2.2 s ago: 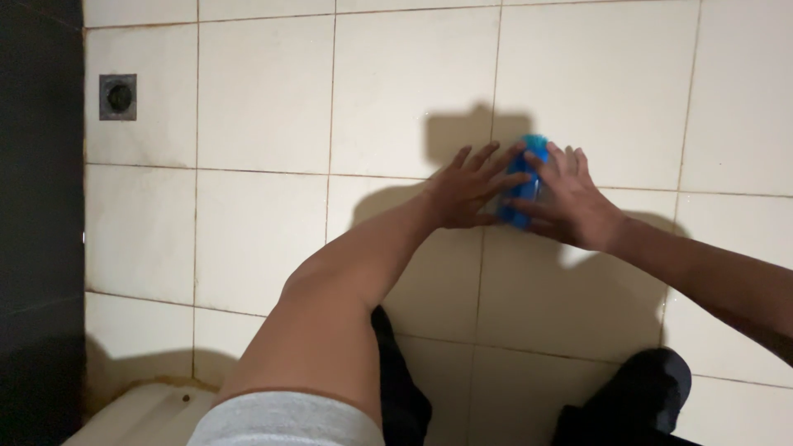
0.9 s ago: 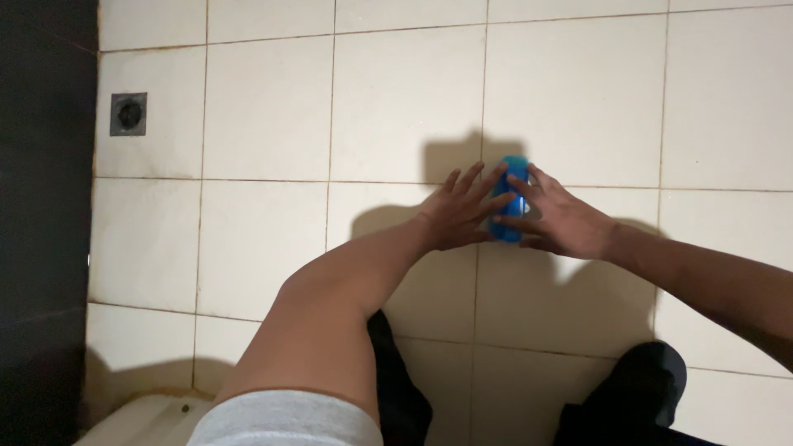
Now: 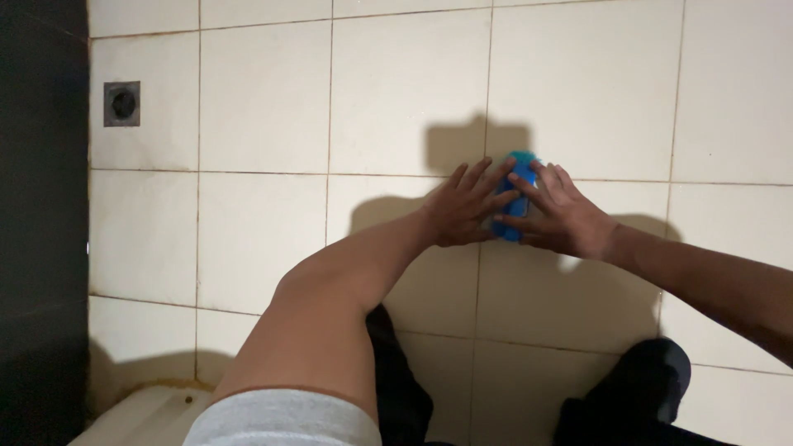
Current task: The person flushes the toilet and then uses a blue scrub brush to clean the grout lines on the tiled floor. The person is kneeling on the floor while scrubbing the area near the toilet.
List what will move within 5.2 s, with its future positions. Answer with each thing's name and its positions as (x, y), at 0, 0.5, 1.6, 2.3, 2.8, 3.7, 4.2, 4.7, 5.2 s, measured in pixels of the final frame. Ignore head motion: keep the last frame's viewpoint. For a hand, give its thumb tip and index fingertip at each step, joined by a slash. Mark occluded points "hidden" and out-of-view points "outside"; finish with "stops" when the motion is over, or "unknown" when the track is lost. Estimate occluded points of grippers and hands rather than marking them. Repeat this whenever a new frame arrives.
blue scrub brush: (515, 196) (516, 167) (511, 182) (508, 188) (511, 166) (515, 156) (510, 174) (507, 188) (510, 185)
left hand: (498, 235)/(517, 186) (500, 212)/(516, 161) (495, 223)/(509, 175) (494, 229)/(506, 181) (497, 211)/(509, 163) (496, 202)/(513, 154) (494, 214)/(508, 170) (491, 228)/(506, 183) (492, 225)/(509, 179)
right hand: (523, 243)/(499, 219) (526, 213)/(500, 196) (523, 227)/(497, 206) (523, 234)/(492, 213) (526, 204)/(500, 193) (526, 200)/(502, 183) (520, 219)/(498, 200) (517, 232)/(489, 211) (520, 231)/(495, 210)

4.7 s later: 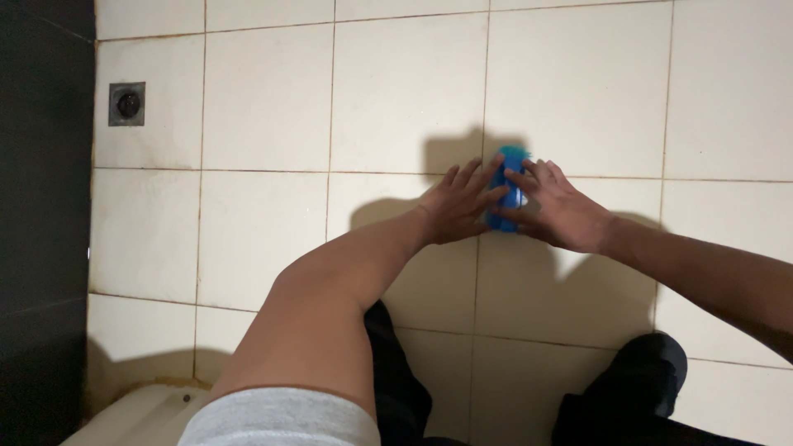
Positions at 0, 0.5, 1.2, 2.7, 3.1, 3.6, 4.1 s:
blue scrub brush: (507, 190) (510, 186) (514, 164) (518, 196) (539, 184) (555, 167) (552, 172)
left hand: (492, 229)/(506, 185) (493, 226)/(509, 181) (494, 210)/(514, 163) (494, 235)/(515, 192) (512, 225)/(535, 179) (527, 211)/(552, 165) (523, 214)/(549, 169)
right hand: (517, 233)/(490, 212) (521, 232)/(495, 211) (525, 207)/(500, 189) (529, 236)/(507, 220) (546, 228)/(525, 209) (562, 215)/(539, 190) (556, 215)/(537, 195)

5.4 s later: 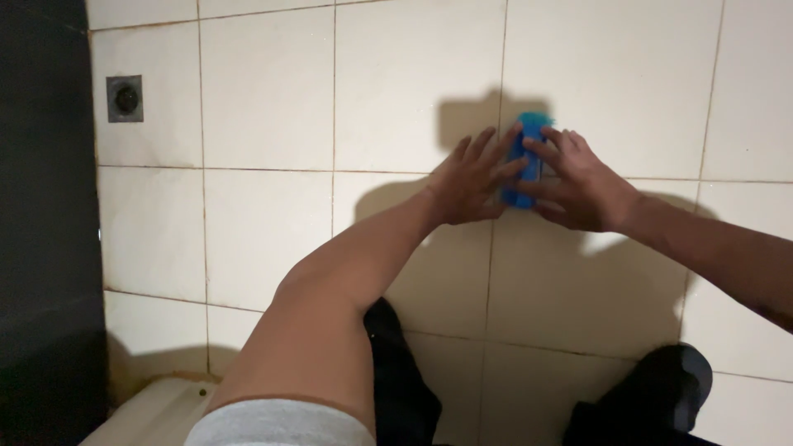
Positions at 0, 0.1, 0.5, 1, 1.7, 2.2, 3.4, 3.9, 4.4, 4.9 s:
blue scrub brush: (527, 161) (528, 155) (533, 149) (534, 156) (516, 177) (512, 195) (571, 167) (629, 180) (641, 173) (601, 158)
left hand: (502, 209)/(526, 157) (504, 201)/(531, 151) (510, 199)/(535, 148) (508, 204)/(534, 153) (495, 221)/(516, 172) (479, 244)/(510, 193) (537, 214)/(569, 164) (583, 223)/(626, 178) (594, 217)/(641, 170) (564, 203)/(600, 154)
right hand: (538, 208)/(515, 188) (542, 204)/(513, 180) (547, 200)/(521, 174) (549, 206)/(521, 181) (532, 223)/(502, 202) (527, 246)/(496, 221) (574, 221)/(554, 192) (625, 232)/(608, 200) (638, 228)/(622, 193) (602, 211)/(588, 176)

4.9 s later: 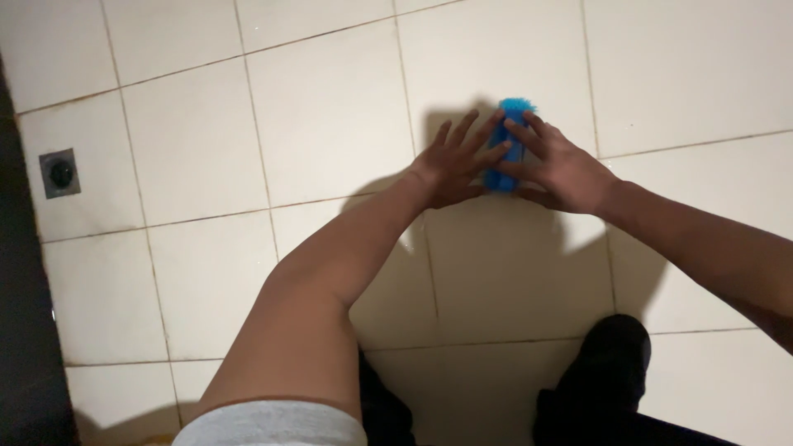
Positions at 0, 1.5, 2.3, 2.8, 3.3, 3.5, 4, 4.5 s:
blue scrub brush: (509, 146) (490, 125) (491, 116) (543, 110) (520, 114) (497, 124) (483, 124) (487, 129)
left hand: (488, 194)/(509, 143) (476, 192)/(472, 124) (468, 177)/(469, 112) (518, 165)/(524, 101) (496, 170)/(497, 110) (478, 178)/(474, 118) (470, 177)/(462, 118) (483, 175)/(477, 113)
right hand: (520, 195)/(498, 165) (498, 175)/(498, 111) (495, 169)/(482, 109) (528, 163)/(535, 100) (510, 165)/(509, 106) (489, 175)/(489, 115) (483, 171)/(479, 114) (501, 173)/(497, 112)

